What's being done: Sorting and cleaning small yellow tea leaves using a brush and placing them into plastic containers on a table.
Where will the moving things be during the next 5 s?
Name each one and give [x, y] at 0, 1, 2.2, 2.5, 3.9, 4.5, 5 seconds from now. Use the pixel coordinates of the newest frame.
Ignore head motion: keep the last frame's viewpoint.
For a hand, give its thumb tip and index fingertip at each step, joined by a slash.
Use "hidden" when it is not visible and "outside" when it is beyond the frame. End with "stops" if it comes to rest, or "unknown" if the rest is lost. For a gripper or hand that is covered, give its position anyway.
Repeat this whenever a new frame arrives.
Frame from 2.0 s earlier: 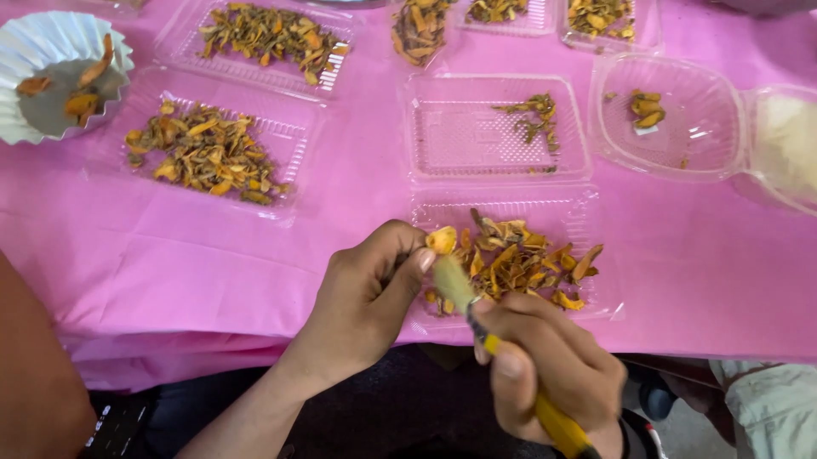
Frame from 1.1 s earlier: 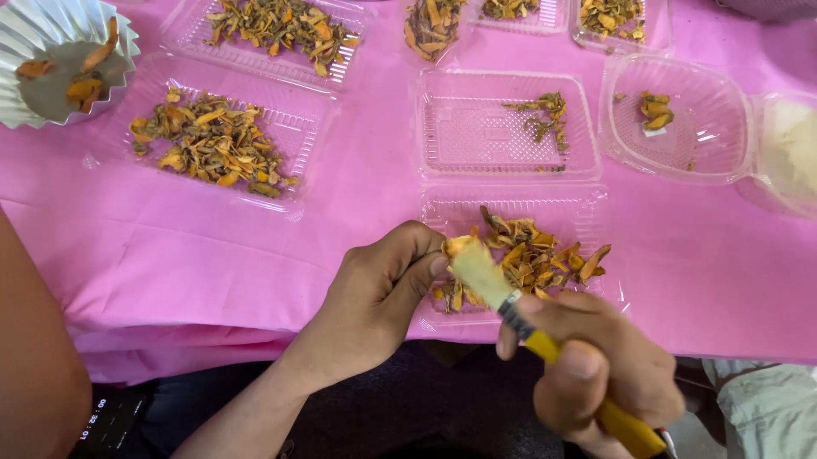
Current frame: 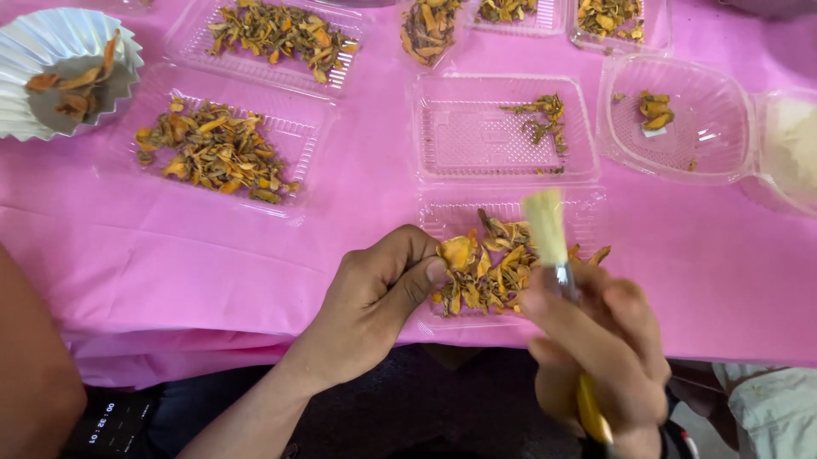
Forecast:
yellow-handled paintbrush: [571, 306] [555, 312] [585, 263] [591, 323] [560, 333] [505, 361] [497, 368]
left hand: [443, 264]/[432, 289] [425, 251]/[445, 269] [435, 266]/[423, 286] [436, 261]/[426, 286] [444, 267]/[446, 284] [437, 262]/[437, 281] [433, 262]/[435, 281]
right hand: [543, 333]/[542, 300] [484, 284]/[478, 264] [651, 259]/[579, 211] [629, 299]/[588, 259] [567, 317]/[549, 312] [510, 361]/[513, 345] [481, 384]/[498, 354]

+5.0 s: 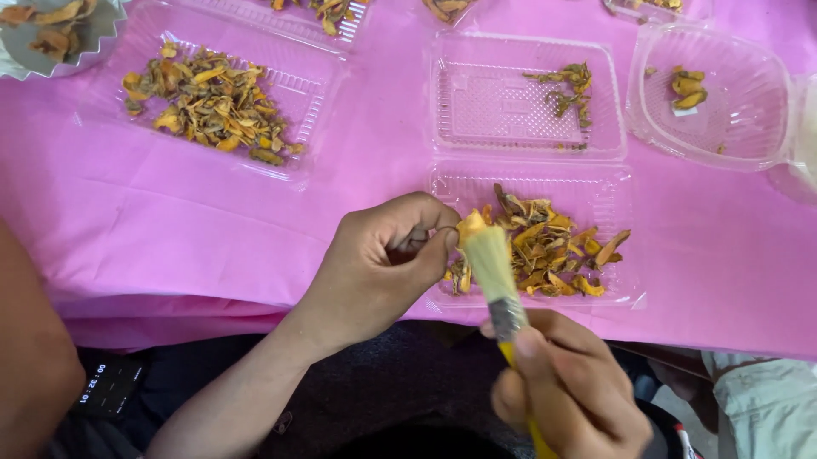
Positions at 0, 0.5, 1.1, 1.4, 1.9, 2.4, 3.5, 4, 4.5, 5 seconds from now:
yellow-handled paintbrush: [517, 354] [519, 360] [557, 343] [555, 344] [617, 268] [764, 176] [731, 225] [659, 232] outside outside
broad yellow dried leaf piece: [470, 227] [472, 233] [466, 236] [468, 238] [479, 255] [673, 152] [665, 93] stops
long brownish dried leaf piece: [611, 247] [611, 247] [611, 247] [611, 247] [611, 247] [611, 247] [613, 243] [586, 223] outside hidden
left hand: [452, 239]/[453, 259] [453, 243]/[455, 263] [456, 246]/[444, 269] [455, 250]/[447, 270] [466, 260]/[462, 276] [461, 237]/[459, 205] [470, 196]/[476, 196] [501, 238]/[505, 209] [482, 235]/[488, 227] [448, 226]/[471, 205]
right hand: [498, 369]/[520, 339] [542, 431]/[527, 347] [559, 357]/[550, 315] [565, 347]/[553, 319] [605, 269]/[573, 247] [693, 160]/[693, 161] [638, 250]/[637, 247] [575, 242]/[580, 226] outside outside

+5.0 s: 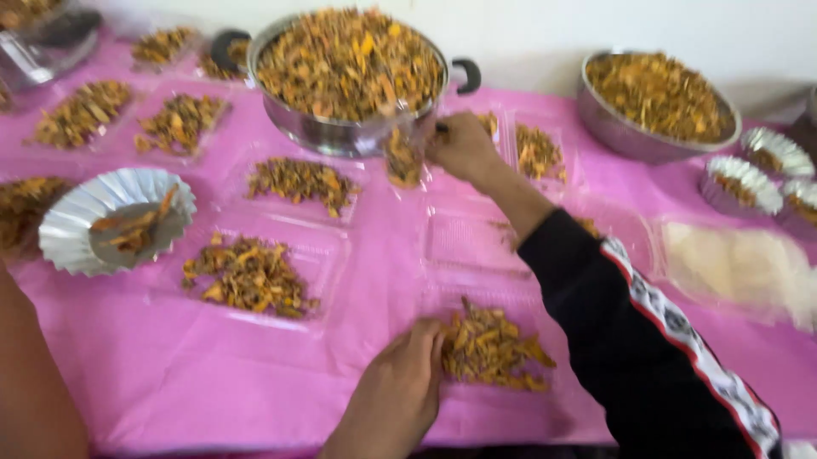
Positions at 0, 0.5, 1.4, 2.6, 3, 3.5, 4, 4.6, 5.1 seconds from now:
yellow-handled paintbrush: [443, 129] [445, 170] [611, 350] [608, 422] [577, 423] [625, 435] [544, 364] [562, 363] [606, 369]
narrow orange dried leaf piece: hidden [447, 330] [560, 327] [509, 345] [506, 338] [504, 347] [510, 352] [520, 362] [507, 353]
left hand: [434, 354]/[448, 336] [441, 348]/[442, 337] [535, 343]/[529, 346] [505, 345]/[498, 363] [497, 345]/[500, 358] [496, 343]/[497, 362] [498, 351]/[497, 369] [506, 371]/[504, 387] [498, 364]/[494, 379]
right hand: [427, 148]/[433, 158] [439, 178]/[435, 176] [554, 340]/[556, 349] [655, 455]/[610, 384] [604, 447]/[551, 388] outside/[602, 409] [506, 358]/[517, 342] [520, 373]/[522, 372] [587, 359]/[583, 350]

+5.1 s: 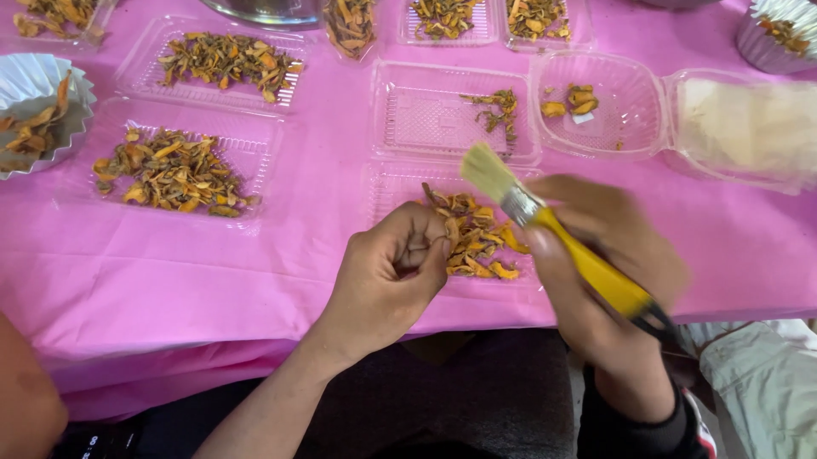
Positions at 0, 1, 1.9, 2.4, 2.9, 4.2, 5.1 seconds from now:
yellow-handled paintbrush: [562, 238] [540, 333] [524, 254] [691, 71] [569, 205] [531, 182] [550, 140]
narrow orange dried leaf piece: [451, 232] [446, 230] [475, 255] [640, 84] [593, 97] stops
left hand: [448, 248]/[440, 263] [446, 240]/[437, 258] [465, 279]/[468, 278] [385, 229]/[389, 205] [386, 240]/[395, 231] [455, 146]/[443, 154] [490, 166]/[501, 160]
right hand: [540, 228]/[537, 218] [537, 334]/[550, 303] [483, 265]/[483, 237] [642, 76]/[647, 77] [509, 260]/[511, 225] [541, 199]/[518, 201] [516, 188]/[510, 152]

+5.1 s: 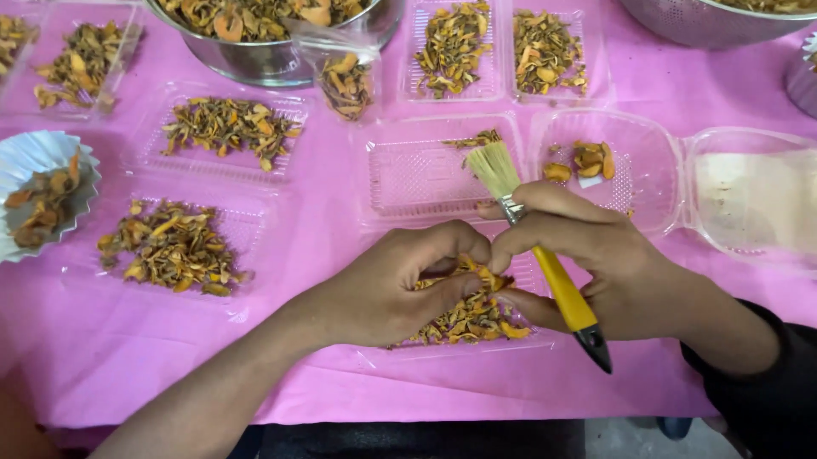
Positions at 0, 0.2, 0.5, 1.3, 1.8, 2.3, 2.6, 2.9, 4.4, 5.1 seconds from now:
yellow-handled paintbrush: [541, 255] [533, 260] [523, 260] [532, 261] [552, 288] [560, 262] [583, 280] [568, 310] [550, 327] [549, 265]
curved yellow dried leaf piece: [483, 272] [483, 278] [469, 260] [474, 247] [468, 253] [445, 230] [448, 228] [451, 229] [456, 231] [480, 243]
left hand: [476, 278]/[489, 267] [484, 282]/[474, 288] [473, 260]/[451, 290] [468, 257]/[467, 268] [456, 278]/[451, 275] [443, 258]/[427, 255] [445, 261]/[430, 254] [449, 266]/[436, 258] [460, 260]/[446, 262] [458, 235]/[455, 239]
right hand: [504, 300]/[496, 269] [499, 299]/[488, 261] [481, 290]/[482, 241] [489, 258]/[492, 260] [483, 265]/[480, 274] [584, 257]/[556, 225] [563, 258]/[539, 252] [561, 292]/[538, 263] [536, 307]/[520, 287] [496, 262]/[504, 251]

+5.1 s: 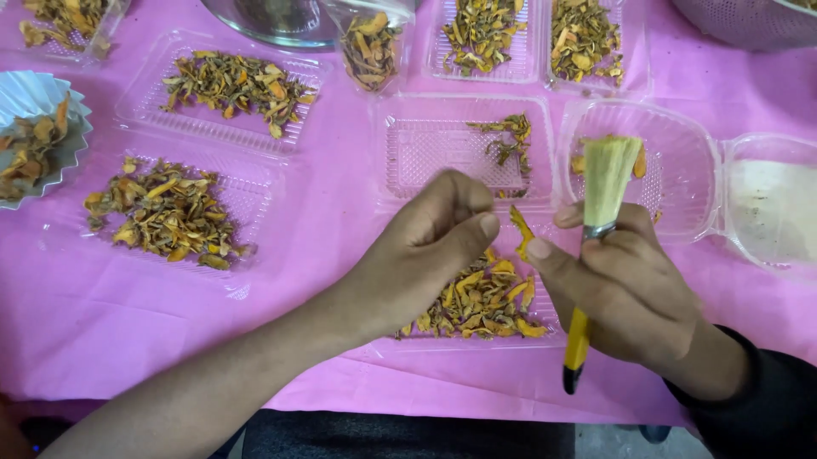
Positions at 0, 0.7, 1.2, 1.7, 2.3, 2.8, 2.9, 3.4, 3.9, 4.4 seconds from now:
yellow-handled paintbrush: [591, 261] [637, 304] [641, 309] [572, 345] [596, 318] [618, 209] [599, 229] [718, 142] [543, 265] [529, 290]
curved yellow dried leaf piece: [522, 232] [500, 236] [502, 226] [499, 211] [494, 211] [522, 226] [530, 223] [644, 153] [632, 149] [632, 149]
left hand: [492, 221]/[488, 226] [494, 247]/[488, 257] [493, 232]/[487, 250] [492, 218]/[485, 239] [494, 216]/[496, 226] [514, 233]/[524, 238] [513, 231]/[515, 238] [440, 207]/[457, 215] [402, 205]/[412, 189] [430, 233]/[422, 195]
right hand: [529, 255]/[542, 243] [618, 268]/[609, 237] [626, 259]/[627, 242] [546, 307]/[544, 306] [583, 309]/[560, 280] [563, 181]/[559, 196] [549, 230]/[544, 207] [654, 128]/[659, 135] [510, 261]/[475, 238] [482, 304]/[466, 275]

